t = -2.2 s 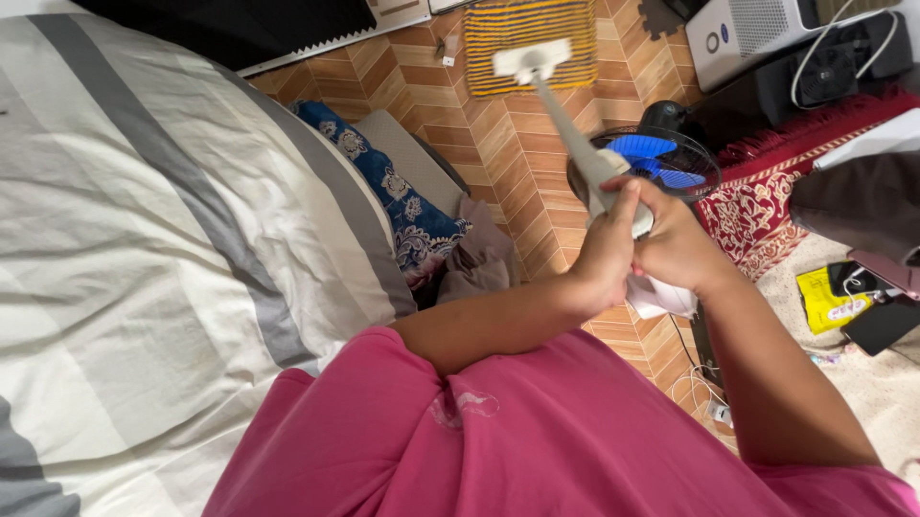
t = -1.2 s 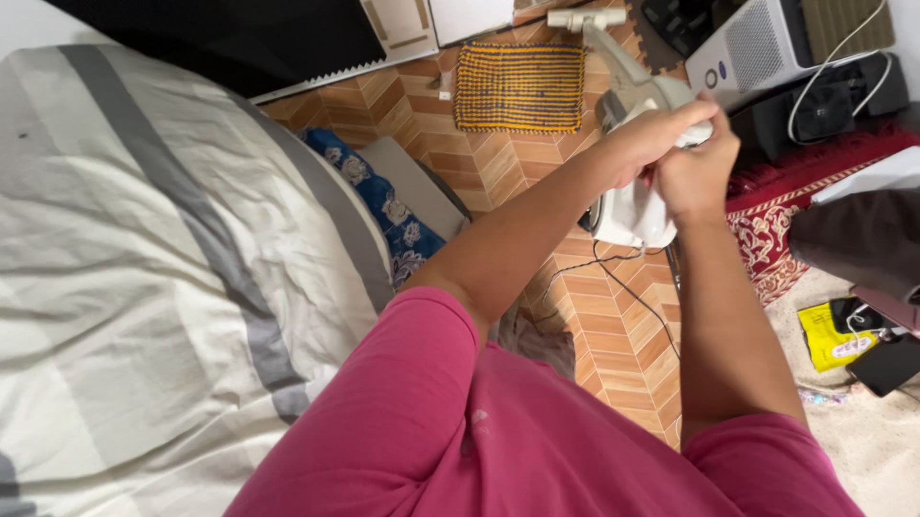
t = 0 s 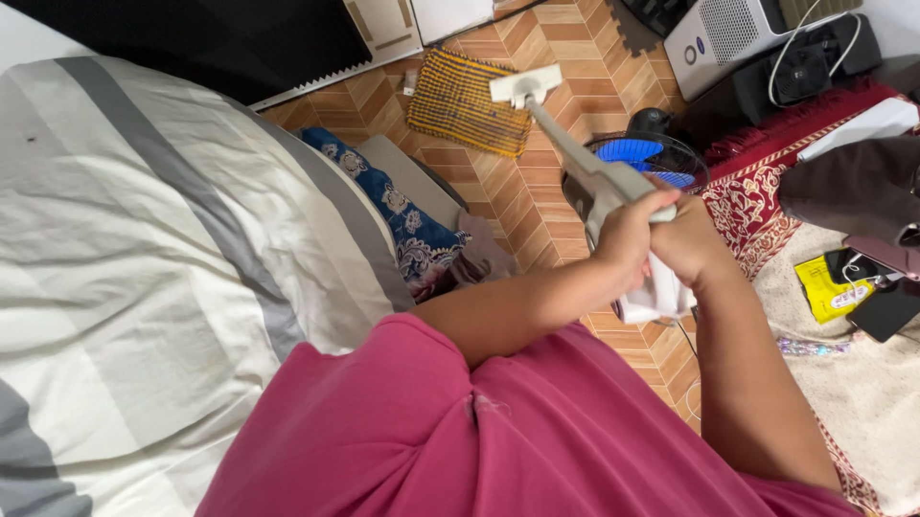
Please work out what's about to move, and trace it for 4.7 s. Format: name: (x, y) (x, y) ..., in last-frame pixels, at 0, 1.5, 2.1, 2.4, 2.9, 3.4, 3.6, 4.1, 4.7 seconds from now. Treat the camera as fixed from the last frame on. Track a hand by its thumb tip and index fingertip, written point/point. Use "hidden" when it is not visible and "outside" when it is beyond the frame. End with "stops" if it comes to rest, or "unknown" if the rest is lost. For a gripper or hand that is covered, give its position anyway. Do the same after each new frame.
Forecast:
white stick vacuum cleaner: (611, 187) (589, 104) (556, 106) (586, 121) (667, 60) (661, 59) (653, 65) (589, 88) (592, 107)
left hand: (670, 188)/(679, 203) (644, 99)/(655, 127) (625, 94)/(640, 107) (674, 123)/(680, 144) (738, 56)/(731, 69) (688, 66)/(670, 84) (675, 72)/(665, 88) (612, 95)/(606, 105) (630, 117)/(628, 132)
right hand: (631, 225)/(638, 177) (636, 120)/(644, 89) (616, 125)/(628, 86) (636, 137)/(634, 124) (701, 80)/(680, 59) (668, 75)/(656, 67) (659, 86)/(645, 67) (586, 112)/(577, 103) (601, 137)/(595, 121)

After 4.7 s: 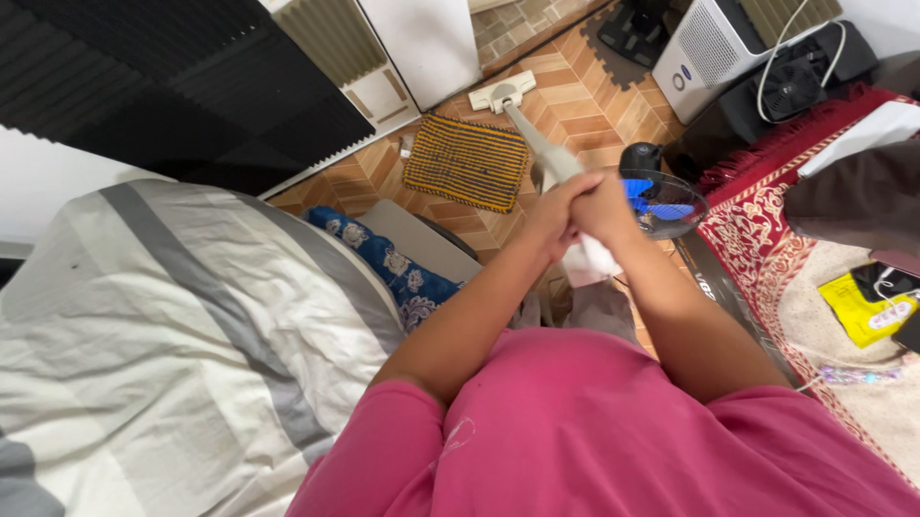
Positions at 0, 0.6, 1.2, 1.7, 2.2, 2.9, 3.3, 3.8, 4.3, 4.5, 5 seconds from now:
white stick vacuum cleaner: (558, 167) (699, 118) (687, 75) (687, 51) (640, 107) (533, 180) (500, 221) (463, 154) (517, 109) (536, 81) (577, 112)
left hand: (594, 173)/(597, 185) (819, 89)/(801, 143) (760, 57)/(742, 90) (740, 109)/(710, 65) (705, 167)/(643, 122) (584, 254)/(541, 197) (483, 300)/(493, 235) (456, 181)/(448, 159) (487, 156)/(500, 130) (512, 124)/(525, 97) (550, 166)/(556, 148)
right hand: (571, 192)/(564, 178) (752, 127)/(765, 80) (712, 86)/(713, 53) (697, 66)/(690, 33) (639, 129)/(631, 105) (526, 201)/(533, 173) (488, 243)/(509, 212) (475, 159)/(468, 132) (526, 148)/(534, 118) (544, 117)/(557, 91) (575, 169)/(595, 132)

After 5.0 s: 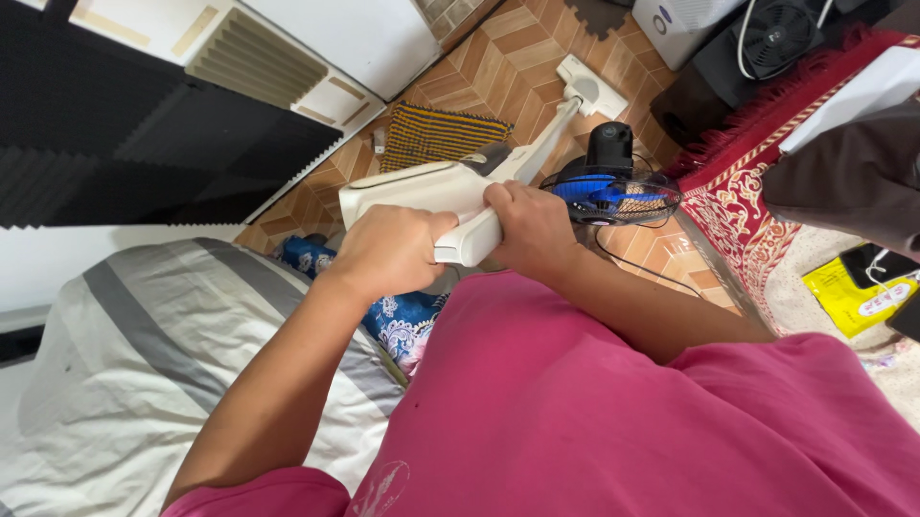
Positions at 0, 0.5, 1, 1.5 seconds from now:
white stick vacuum cleaner: (467, 187) (493, 190) (475, 175) (491, 187)
left hand: (441, 257)/(447, 235) (472, 263)/(479, 239) (455, 241)/(458, 216) (481, 250)/(482, 227)
right hand: (482, 237)/(492, 202) (511, 235)/(517, 210) (501, 220)/(500, 192) (512, 220)/(514, 198)

